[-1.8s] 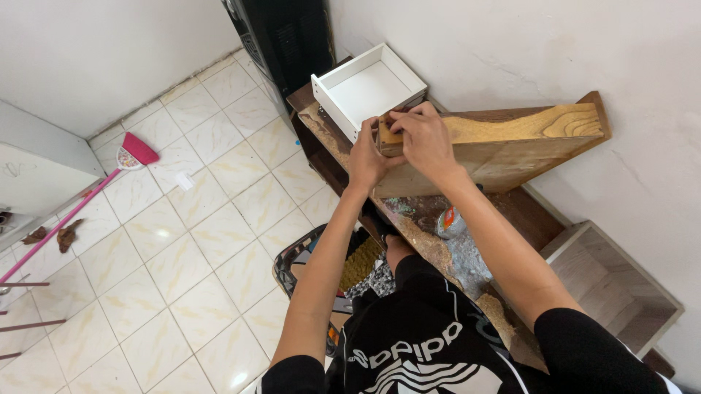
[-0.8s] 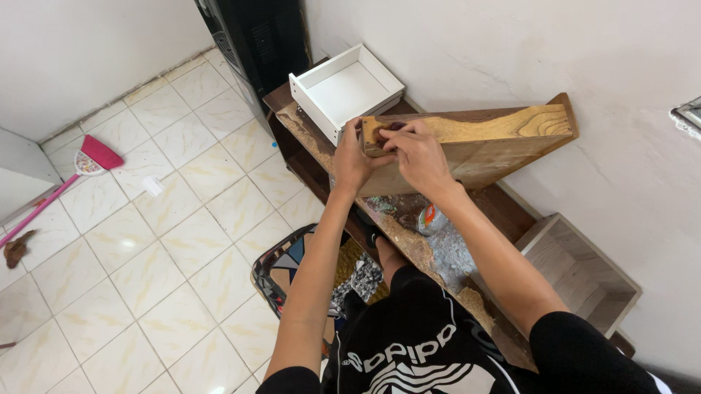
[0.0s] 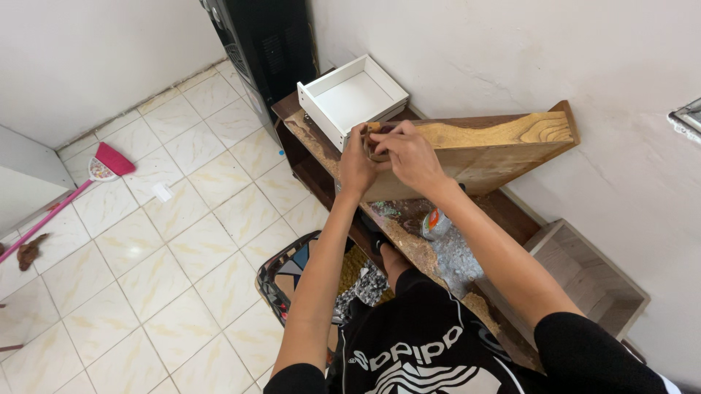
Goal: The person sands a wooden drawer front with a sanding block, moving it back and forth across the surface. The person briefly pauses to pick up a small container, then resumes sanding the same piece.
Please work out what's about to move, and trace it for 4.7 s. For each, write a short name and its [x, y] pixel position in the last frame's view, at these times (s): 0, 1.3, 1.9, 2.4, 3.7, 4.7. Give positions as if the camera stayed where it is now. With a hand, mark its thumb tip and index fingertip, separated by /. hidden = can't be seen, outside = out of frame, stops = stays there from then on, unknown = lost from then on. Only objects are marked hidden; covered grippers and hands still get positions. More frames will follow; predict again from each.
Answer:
small dark reddish sanding pad: [375, 138] [437, 126] [401, 146] [416, 120] [445, 136] [492, 125]
left hand: [396, 158]/[370, 127] [406, 163]/[370, 125] [404, 163]/[371, 125] [407, 161]/[373, 124] [410, 164]/[378, 112] [418, 154]/[383, 111]
right hand: [391, 151]/[381, 150] [447, 139]/[434, 135] [418, 161]/[404, 160] [427, 132]/[414, 130] [464, 148]/[450, 148] [502, 133]/[489, 130]

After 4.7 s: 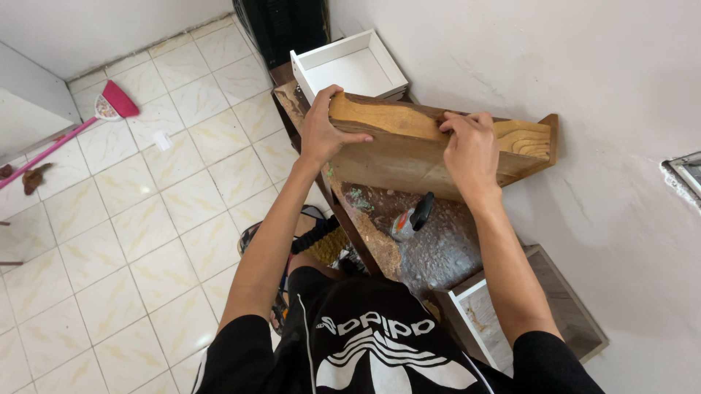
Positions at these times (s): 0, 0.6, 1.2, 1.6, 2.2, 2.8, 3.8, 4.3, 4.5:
small dark reddish sanding pad: [449, 121] [392, 118] [407, 101] [449, 127] [432, 129] [426, 113] [455, 137] [484, 116] [480, 131]
left hand: [372, 141]/[342, 91] [372, 137]/[340, 87] [372, 138]/[342, 87] [371, 144]/[342, 92] [420, 156]/[394, 105] [421, 154]/[394, 109] [426, 157]/[398, 106] [456, 160]/[434, 115] [464, 163]/[442, 115]
right hand: [458, 132]/[445, 126] [406, 134]/[393, 133] [419, 111]/[405, 109] [458, 143]/[447, 138] [444, 147]/[431, 143] [435, 129]/[424, 124] [463, 161]/[451, 156] [491, 133]/[481, 127] [489, 151]/[477, 145]

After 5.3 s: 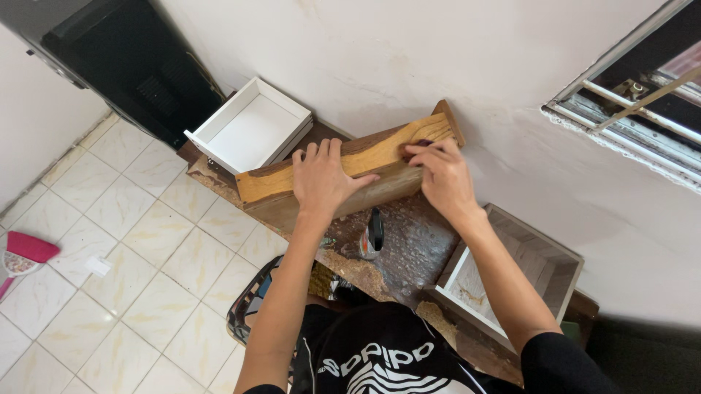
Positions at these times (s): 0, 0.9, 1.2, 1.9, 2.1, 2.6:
small dark reddish sanding pad: [413, 150] [442, 117] [408, 139] [446, 102] [460, 126] [444, 105]
right hand: [427, 161]/[414, 163] [450, 133]/[439, 129] [421, 156]/[407, 155] [463, 112]/[448, 102] [471, 144]/[458, 140] [457, 116]/[444, 103]

